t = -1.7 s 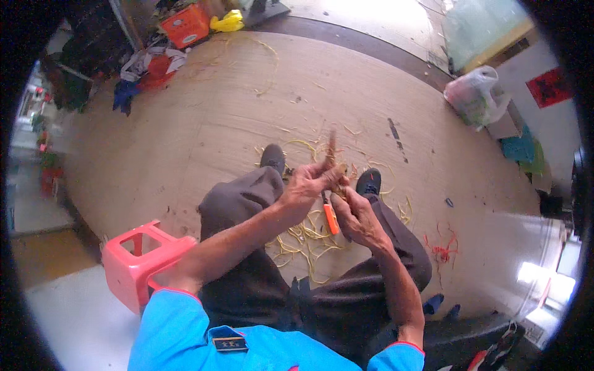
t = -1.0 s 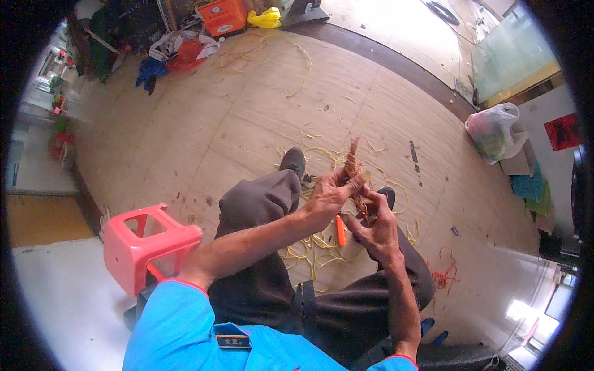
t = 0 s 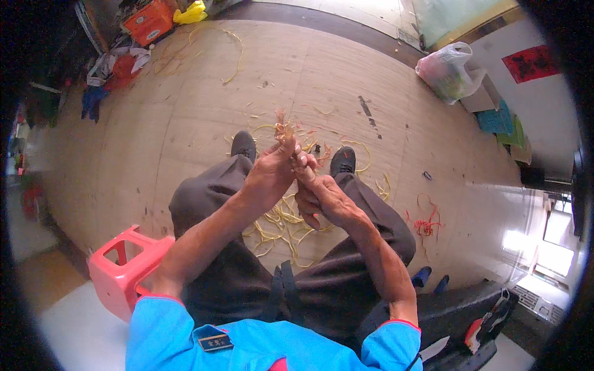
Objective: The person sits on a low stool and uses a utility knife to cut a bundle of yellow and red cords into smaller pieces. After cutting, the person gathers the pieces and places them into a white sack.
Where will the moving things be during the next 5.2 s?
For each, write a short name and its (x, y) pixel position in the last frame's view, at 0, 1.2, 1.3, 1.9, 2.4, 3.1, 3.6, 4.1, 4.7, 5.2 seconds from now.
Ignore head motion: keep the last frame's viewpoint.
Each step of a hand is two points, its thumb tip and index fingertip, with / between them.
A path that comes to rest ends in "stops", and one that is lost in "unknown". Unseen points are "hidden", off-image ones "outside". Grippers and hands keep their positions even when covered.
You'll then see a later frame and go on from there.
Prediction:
twisted copper wire bundle: (290, 151) (242, 123) (246, 117) (227, 132) (293, 129) (197, 136) (200, 146) (132, 136) (120, 131) (46, 113)
tangled red cord: (425, 225) (425, 225) (425, 225) (424, 225) (433, 154) (296, 172) (281, 220) (243, 246) (259, 216) (292, 176)
left hand: (286, 137)/(297, 152) (245, 120)/(264, 119) (242, 123)/(260, 120) (227, 143)/(229, 139) (314, 137)/(314, 132) (231, 137)/(233, 124) (230, 155)/(244, 139) (168, 141)/(186, 132) (148, 100)/(154, 105) (52, 87)/(49, 89)
right hand: (304, 167)/(316, 201) (410, 167)/(399, 158) (433, 171)/(422, 166) (405, 215)/(407, 218) (447, 186)/(438, 179) (363, 206)/(352, 216) (336, 240)/(341, 207) (320, 218)/(317, 210) (291, 238)/(299, 224) (399, 208)/(405, 197)

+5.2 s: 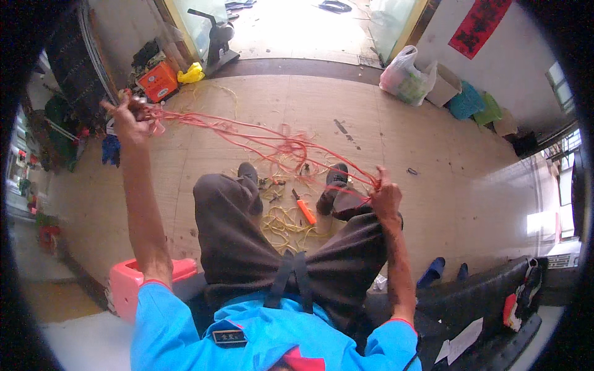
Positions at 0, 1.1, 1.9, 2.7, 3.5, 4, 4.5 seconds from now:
twisted copper wire bundle: (115, 109) (289, 173) (285, 174) (292, 186) (262, 170) (219, 129) (207, 136)
tangled red cord: (278, 144) (340, 183) (333, 191) (322, 187) (327, 164) (303, 151) (298, 146)
left hand: (125, 92)/(117, 96) (306, 183)/(313, 165) (302, 174)/(305, 172) (305, 196)/(307, 188) (274, 174)/(275, 151) (233, 128)/(223, 114) (212, 125)/(212, 121)
right hand: (374, 180)/(377, 171) (363, 136)/(314, 155) (375, 208)/(371, 195) (331, 183)/(326, 183) (364, 175)/(360, 172) (393, 174)/(390, 175) (412, 166)/(405, 167)

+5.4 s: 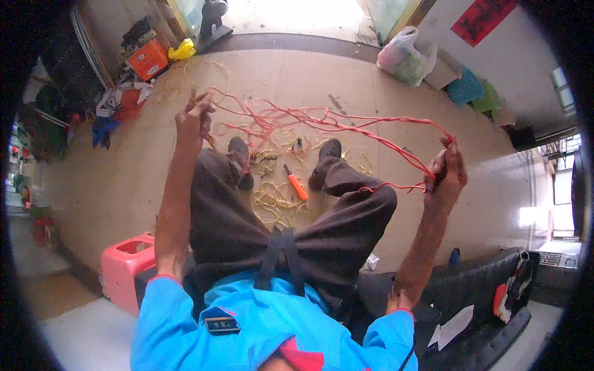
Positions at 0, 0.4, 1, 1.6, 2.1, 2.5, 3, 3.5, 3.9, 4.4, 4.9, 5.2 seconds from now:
twisted copper wire bundle: (198, 113) (224, 116) (283, 125) (217, 133) hidden hidden hidden hidden hidden (109, 108) (111, 104) (114, 102)
tangled red cord: (306, 119) (360, 192) (326, 152) (223, 121) (207, 138) (159, 138) (113, 146) (122, 103) (113, 106) (114, 105) (116, 102) (117, 100)
bunch of yellow and thin red cords: (195, 74) (195, 74) (195, 74) (195, 74) (195, 74) (195, 74) (195, 74) (195, 74) (187, 89) (186, 86) (200, 82) (204, 82)
left hand: (204, 100)/(208, 99) (339, 199)/(349, 168) (288, 125)/(294, 136) (200, 108)/(210, 112) (214, 126)/(209, 128) (153, 132)/(157, 135) (110, 143)/(111, 147) (119, 103)/(120, 107) (116, 103)/(117, 105) (115, 103)/(117, 105) (116, 100)/(118, 102) (118, 98)/(120, 99)
right hand: (453, 147)/(440, 139) (437, 145)/(415, 130) (397, 134)/(378, 126) (234, 139)/(234, 136) (222, 164)/(220, 158) (178, 112)/(179, 102) (209, 64)/(223, 64) (173, 94)/(181, 87) (182, 94)/(183, 87) (180, 85)/(183, 84) (194, 75)/(201, 67) (196, 78)/(203, 80)

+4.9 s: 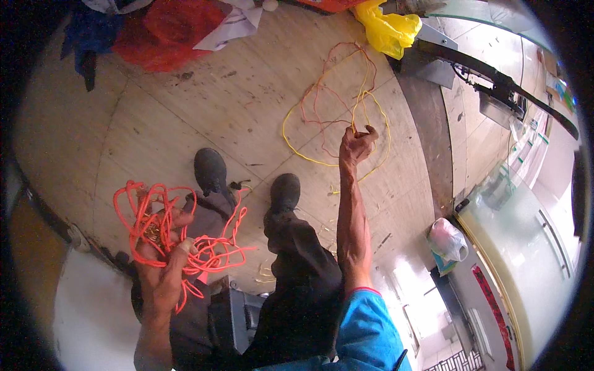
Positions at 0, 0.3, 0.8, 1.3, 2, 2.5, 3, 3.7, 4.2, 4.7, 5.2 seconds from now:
twisted copper wire bundle: (148, 227) (160, 222) hidden hidden hidden hidden hidden hidden hidden hidden hidden
tangled red cord: (176, 237) (180, 233) (266, 280) outside hidden outside hidden hidden hidden hidden hidden
bunch of yellow and thin red cords: (342, 116) (345, 115) (294, 225) outside hidden outside (552, 293) hidden hidden hidden hidden
left hand: (183, 243)/(178, 217) (190, 238)/(183, 214) (279, 296)/(275, 269) outside unknown
right hand: (353, 128)/(372, 128) (348, 126)/(350, 134) (293, 295)/(301, 283) outside outside (522, 355)/(520, 358) (534, 320)/(534, 307) unknown

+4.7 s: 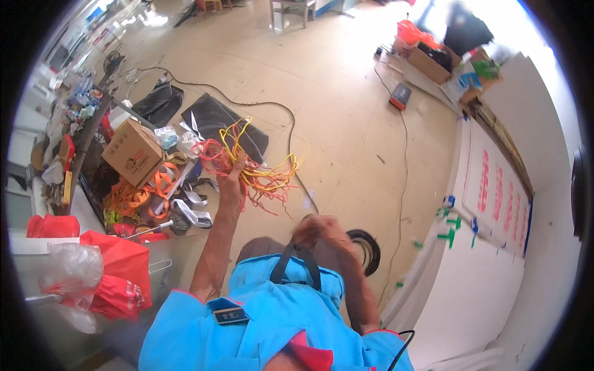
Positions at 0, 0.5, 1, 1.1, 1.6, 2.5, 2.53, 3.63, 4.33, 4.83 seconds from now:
tangled red cord: (239, 172) (253, 129) (263, 74) (263, 64) (252, 35) (243, 4) (245, 3) outside outside outside
bunch of yellow and thin red cords: (260, 167) (272, 124) (279, 73) (277, 61) (259, 26) outside outside outside outside outside
left hand: (242, 155)/(242, 153) (248, 77)/(251, 79) (267, 19)/(270, 22) (267, 13)/(269, 15) outside outside outside outside outside outside
right hand: (318, 213)/(302, 230) (303, 74)/(286, 85) (281, 23)/(269, 34) (275, 17)/(267, 27) outside outside outside outside outside outside

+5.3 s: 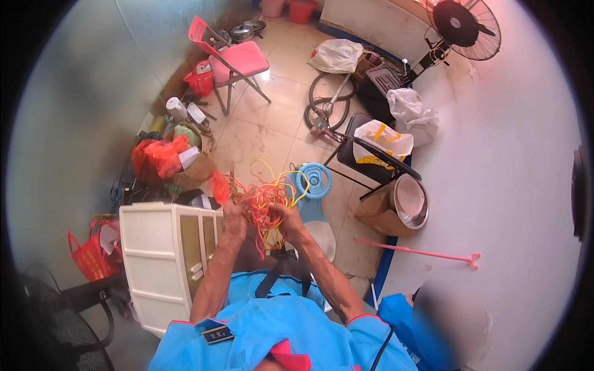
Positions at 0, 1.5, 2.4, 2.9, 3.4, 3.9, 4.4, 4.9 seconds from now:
twisted copper wire bundle: (233, 190) (301, 24) (306, 3) (312, 8) (317, 22) (324, 11) (323, 38) (318, 40)
tangled red cord: (265, 204) (298, 97) (337, 109) stops
bunch of yellow and thin red cords: (281, 197) (311, 100) (336, 116) stops
white woven sack: (336, 56) (336, 56) (336, 56) (336, 56) (340, 54) (326, 39) (316, 29) (316, 29)
red plastic bag: hidden (311, 56) (311, 56) (311, 56) (311, 56) (311, 56) (311, 56) (332, 67)
left hand: (245, 194)/(250, 190) (309, 27)/(306, 32) (308, 2)/(309, 5) (313, 7)/(313, 10) (318, 21)/(317, 25) (325, 11)/(325, 14) (323, 38)/(323, 40) (317, 39)/(318, 41)
right hand: (272, 202)/(267, 201) (320, 44)/(320, 48) (341, 60)/(339, 65) (347, 50)/(347, 55) (347, 58)/(359, 65) (311, 30)/(310, 30) (323, 45)/(322, 46) (326, 57)/(327, 61)

